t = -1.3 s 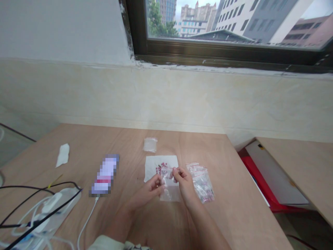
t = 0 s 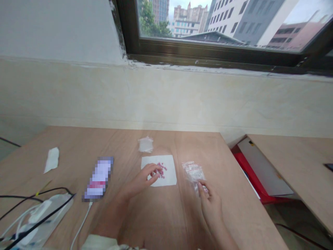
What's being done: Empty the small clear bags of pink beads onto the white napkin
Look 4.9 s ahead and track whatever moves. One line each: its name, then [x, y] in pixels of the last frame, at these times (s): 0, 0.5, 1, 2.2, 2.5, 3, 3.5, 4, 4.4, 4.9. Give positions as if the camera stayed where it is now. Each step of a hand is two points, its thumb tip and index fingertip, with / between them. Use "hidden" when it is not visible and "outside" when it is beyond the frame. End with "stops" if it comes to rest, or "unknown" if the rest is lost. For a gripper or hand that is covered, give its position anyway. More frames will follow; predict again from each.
small clear zip bag: [197, 178] [171, 182] [161, 175] [155, 184] [147, 180] [148, 180] [150, 177] stops
left hand: [160, 175]/[164, 172] [165, 187]/[167, 187] [165, 184]/[160, 189] [149, 182]/[147, 188] [144, 180]/[141, 185] [141, 182]/[138, 186] [143, 178]/[140, 182] [146, 174]/[142, 178] [143, 170]/[146, 179] [151, 173]/[149, 180]
right hand: [198, 184]/[196, 183] [175, 178]/[173, 181] [166, 182]/[166, 189] [162, 177]/[163, 177] [156, 179]/[157, 182] [158, 176]/[157, 180] [158, 175]/[158, 179] [158, 175]/[158, 177] [158, 175]/[158, 175] [157, 175]/[153, 174]

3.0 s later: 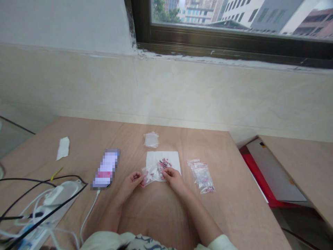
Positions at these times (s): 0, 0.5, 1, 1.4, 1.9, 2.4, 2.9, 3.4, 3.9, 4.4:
small clear zip bag: [152, 174] [155, 172] [156, 170] [156, 172] [156, 172] [156, 175] [156, 178] [157, 177] [162, 184] [164, 184]
left hand: [146, 176]/[143, 179] [148, 172]/[145, 176] [151, 169]/[147, 173] [148, 165]/[151, 173] [156, 168]/[154, 175] [156, 174]/[154, 178] [158, 178]/[156, 183] [157, 181]/[157, 181] [159, 170]/[157, 175] [161, 172]/[160, 177]
right hand: [162, 172]/[162, 175] [163, 171]/[163, 174] [163, 170]/[163, 172] [163, 170]/[163, 170] [162, 171]/[158, 169] [164, 169]/[163, 168] [162, 171]/[159, 168] [166, 170]/[166, 170] [170, 172]/[171, 174] [170, 172]/[171, 175]

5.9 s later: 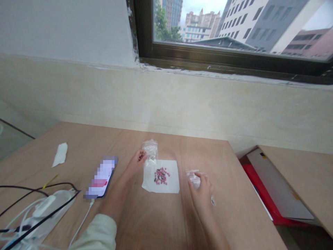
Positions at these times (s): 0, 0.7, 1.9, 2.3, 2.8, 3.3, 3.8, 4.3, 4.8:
small clear zip bag: [197, 181] [206, 187] [163, 192] [160, 190] [148, 184] [148, 184] [151, 182] [153, 179] [161, 186]
left hand: [148, 156]/[147, 155] [149, 171]/[151, 168] [160, 196]/[153, 201] [152, 187]/[154, 184] [143, 182]/[139, 186] [141, 184]/[140, 186] [143, 179]/[139, 182] [146, 175]/[142, 178] [152, 182]/[154, 183]
right hand: [189, 181]/[193, 175] [212, 190]/[209, 188] [167, 195]/[165, 196] [167, 189]/[162, 187] [158, 184]/[159, 186] [159, 182]/[160, 186] [160, 181]/[160, 185] [160, 180]/[161, 183] [168, 182]/[166, 178]

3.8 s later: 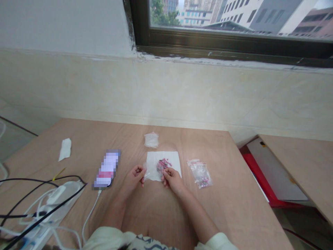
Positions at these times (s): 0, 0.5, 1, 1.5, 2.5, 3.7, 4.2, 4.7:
small clear zip bag: [154, 171] [155, 168] [163, 174] [165, 177] [166, 178] [151, 140] stops
small clear zip bag: hidden hidden hidden hidden [201, 172] [201, 178] [170, 182] [163, 183]
left hand: [147, 169]/[143, 172] [149, 165]/[145, 169] [155, 171]/[157, 172] [160, 171]/[159, 174] [163, 176]/[161, 178] [149, 177]/[150, 175] [162, 183]/[160, 187] [165, 184]/[159, 188]
right hand: [162, 171]/[163, 174] [163, 169]/[163, 172] [171, 171]/[169, 167] [170, 171]/[171, 174] [172, 165]/[172, 169] [207, 174]/[205, 172] [176, 178]/[178, 176] [165, 182]/[168, 189]

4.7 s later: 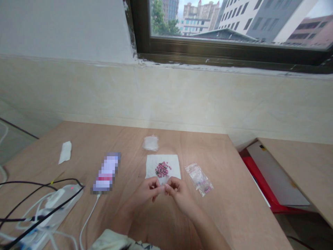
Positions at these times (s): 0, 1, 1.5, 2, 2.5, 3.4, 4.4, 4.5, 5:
small clear zip bag: [163, 186] [160, 183] [152, 176] [154, 173] [156, 172] [158, 180] [167, 191] stops
left hand: [165, 187]/[158, 191] [153, 180]/[152, 182] [146, 175]/[145, 177] [148, 175]/[146, 177] [150, 171]/[146, 173] [152, 192]/[153, 190] [164, 177]/[164, 181] stops
right hand: [165, 185]/[168, 192] [167, 177]/[166, 176] [161, 175]/[162, 179] [162, 174]/[163, 179] [162, 173]/[163, 178] [167, 172]/[168, 172] [167, 176]/[169, 180] [168, 177]/[172, 181] [165, 178]/[167, 183]

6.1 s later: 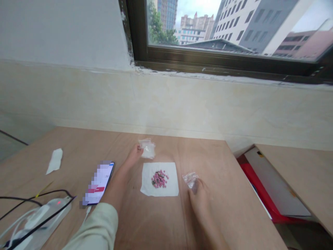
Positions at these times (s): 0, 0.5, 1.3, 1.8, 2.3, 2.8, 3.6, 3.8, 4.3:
small clear zip bag: [193, 182] [195, 187] [159, 196] [164, 197] [159, 204] [146, 187] [146, 187] [147, 186] [150, 184]
left hand: [144, 149]/[142, 149] [140, 168]/[141, 164] [162, 205]/[156, 208] [160, 202]/[156, 207] [153, 200]/[155, 198] [141, 189]/[135, 190] [140, 185]/[136, 189] [140, 184]/[136, 187] [141, 182]/[138, 185]
right hand: [191, 187]/[194, 179] [203, 187]/[201, 185] [161, 200]/[164, 207] [166, 201]/[164, 201] [163, 193]/[161, 194] [154, 193]/[156, 190] [156, 187]/[158, 188] stops

